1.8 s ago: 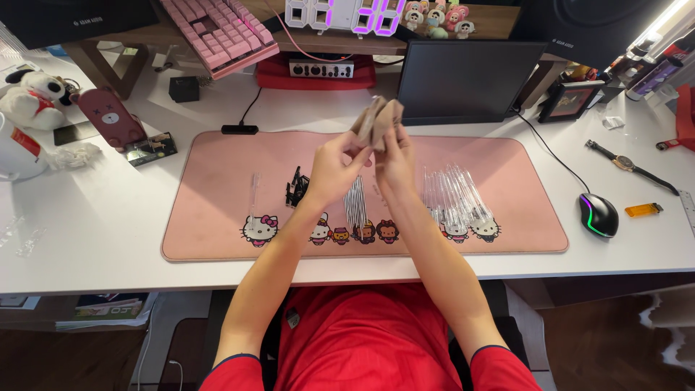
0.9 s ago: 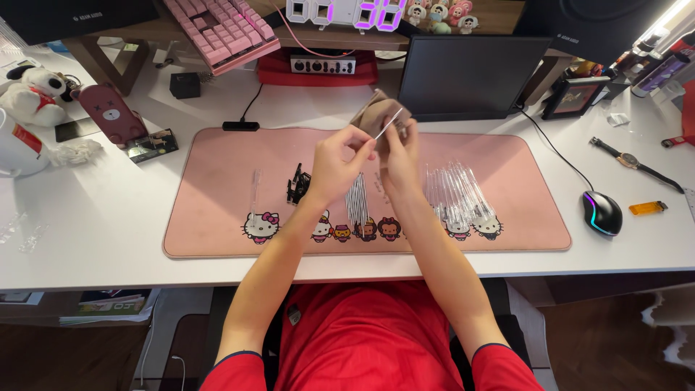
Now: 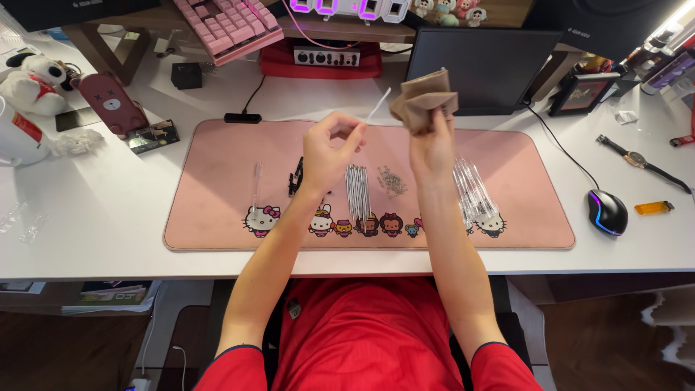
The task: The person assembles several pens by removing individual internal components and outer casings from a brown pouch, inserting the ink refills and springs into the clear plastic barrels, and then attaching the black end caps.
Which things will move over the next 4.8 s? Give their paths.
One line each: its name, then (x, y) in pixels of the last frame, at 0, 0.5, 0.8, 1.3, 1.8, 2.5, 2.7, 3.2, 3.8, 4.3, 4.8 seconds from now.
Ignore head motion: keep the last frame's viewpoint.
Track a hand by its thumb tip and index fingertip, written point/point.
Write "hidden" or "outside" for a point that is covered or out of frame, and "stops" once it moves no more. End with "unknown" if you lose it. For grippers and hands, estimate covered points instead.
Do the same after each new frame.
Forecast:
brown cloth pouch: (425, 100) (388, 109) (418, 88) (354, 94) (357, 125) (365, 130) stops
white ink refill: (376, 108) (377, 120) (356, 92) (333, 82) (332, 81) (336, 81) (337, 82) (354, 93) (399, 112) (392, 127) (391, 129)
left hand: (364, 127)/(366, 129) (362, 134)/(362, 137) (345, 114)/(348, 118) (325, 105)/(327, 111) (324, 102)/(327, 108) (327, 103)/(329, 109) (329, 102)/(330, 110) (347, 112)/(348, 116) (345, 117)/(345, 115) (261, 169)/(241, 179) (263, 175)/(251, 179)
right hand: (439, 103)/(439, 100) (411, 113)/(395, 108) (432, 93)/(433, 97) (357, 79)/(358, 80) (363, 107)/(370, 95) (388, 125)/(389, 98) (397, 136)/(394, 114) (369, 106)/(361, 104) (407, 103)/(394, 107) (401, 113)/(404, 96) (400, 114)/(405, 97)

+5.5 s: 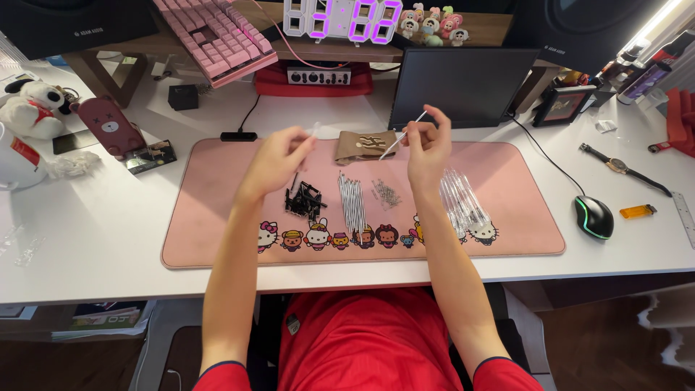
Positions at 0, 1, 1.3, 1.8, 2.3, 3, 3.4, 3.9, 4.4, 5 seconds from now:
white ink refill: (402, 136) (387, 142) (387, 142) (379, 146) (371, 151) (353, 162) (343, 172) (341, 174) stops
clear pen barrel: (304, 155) (335, 193) (336, 193) (335, 194) (335, 193) (339, 183) (336, 182) (334, 181) stops
left hand: (312, 141)/(317, 145) (352, 174)/(358, 188) (352, 174)/(358, 188) (351, 174)/(357, 187) (352, 172)/(358, 186) (349, 167)/(353, 182) (347, 163)/(354, 179) (346, 162)/(353, 177) (344, 159)/(349, 177) (342, 156)/(347, 174)
right hand: (414, 124)/(426, 108) (404, 126)/(416, 115) (402, 127)/(414, 115) (394, 130)/(406, 117) (386, 134)/(397, 121) (370, 142)/(376, 130) (364, 145)/(366, 140) (363, 146)/(361, 143) (366, 147)/(358, 143) (361, 149)/(353, 138)

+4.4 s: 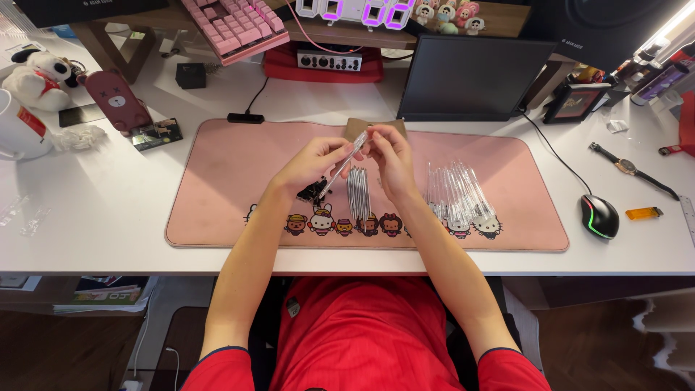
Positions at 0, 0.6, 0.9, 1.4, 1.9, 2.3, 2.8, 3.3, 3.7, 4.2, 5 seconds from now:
white ink refill: (344, 164) (343, 162) (346, 164) (381, 134) (385, 135) (340, 167) (276, 137) (260, 169) (258, 173) stops
clear pen barrel: (343, 165) (342, 163) (345, 165) (381, 134) (385, 135) (340, 167) (276, 137) (260, 169) (258, 173) stops
left hand: (354, 146)/(358, 164) (352, 143)/(356, 162) (355, 145)/(361, 161) (328, 120)/(359, 150) (338, 135)/(363, 154) (353, 154)/(358, 163) (292, 134)/(286, 132) (265, 161)/(260, 157) (266, 169)/(258, 161) stops
right hand: (376, 135)/(368, 130) (371, 137)/(363, 125) (368, 136)/(365, 127) (417, 114)/(415, 106) (418, 114)/(417, 105) (363, 140)/(361, 128) (344, 157)/(347, 145) (331, 179)/(331, 172) (329, 183)/(332, 179) (326, 179)/(328, 176) (322, 178)/(326, 175)

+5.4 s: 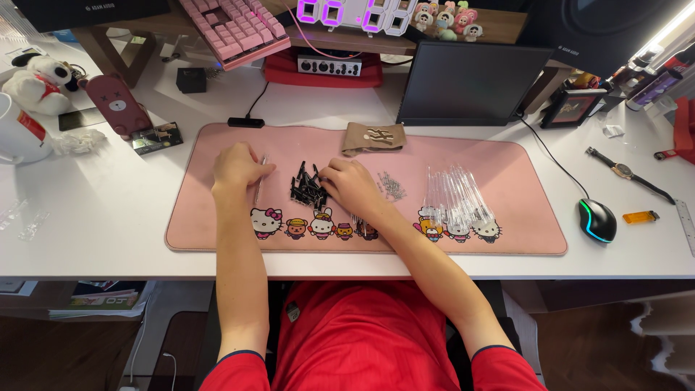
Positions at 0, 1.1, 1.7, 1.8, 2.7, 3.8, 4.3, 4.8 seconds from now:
black pen end cap: hidden (322, 170) (328, 134) (327, 133) (306, 128) (331, 95) (336, 97) (359, 95)
left hand: (270, 173)/(256, 166) (275, 162)/(257, 164) (338, 134)/(346, 136) (333, 128)/(339, 133) (306, 117)/(322, 128) (365, 98)/(342, 107) (371, 102)/(347, 104) (381, 110)/(360, 113)
right hand: (322, 182)/(324, 178) (329, 175)/(329, 173) (340, 146)/(340, 145) (342, 140)/(340, 138) (364, 121)/(360, 119) (383, 100)/(396, 114) (392, 102)/(392, 113) (404, 115)/(382, 115)

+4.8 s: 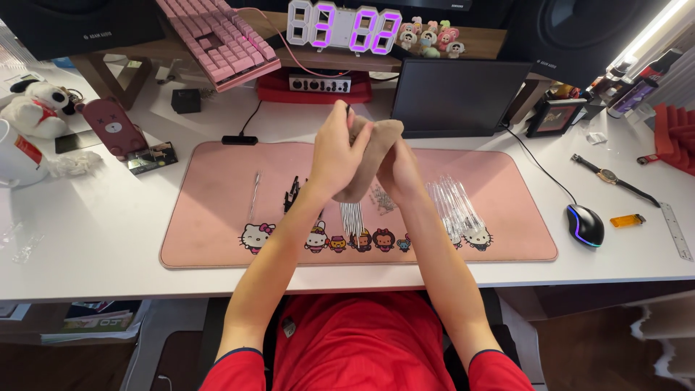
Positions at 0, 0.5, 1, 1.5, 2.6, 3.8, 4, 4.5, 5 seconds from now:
black pen end cap: (347, 111) (368, 124) (364, 124) (364, 136) (369, 147) stops
left hand: (369, 124)/(349, 127) (372, 127)/(362, 135) (368, 129)/(358, 135) (366, 140)/(362, 134) (365, 148)/(365, 154) (364, 145)/(358, 152) stops
right hand: (392, 128)/(371, 129) (384, 140)/(376, 139) (390, 137)/(380, 132) (383, 144)/(373, 144) (384, 145)/(374, 143) (368, 147)/(371, 163) (379, 144)/(373, 155) stops

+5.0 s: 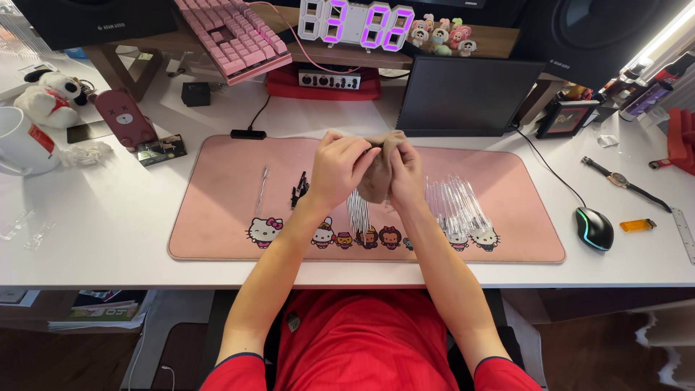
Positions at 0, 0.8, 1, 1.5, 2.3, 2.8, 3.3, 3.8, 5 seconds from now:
left hand: (376, 145)/(369, 152) (376, 146)/(368, 153) (375, 145)/(367, 152) (375, 144)/(367, 152) (377, 148)/(369, 154) (372, 144)/(371, 146) (375, 148)/(373, 149) (374, 141)/(374, 137) (375, 146)/(373, 148)

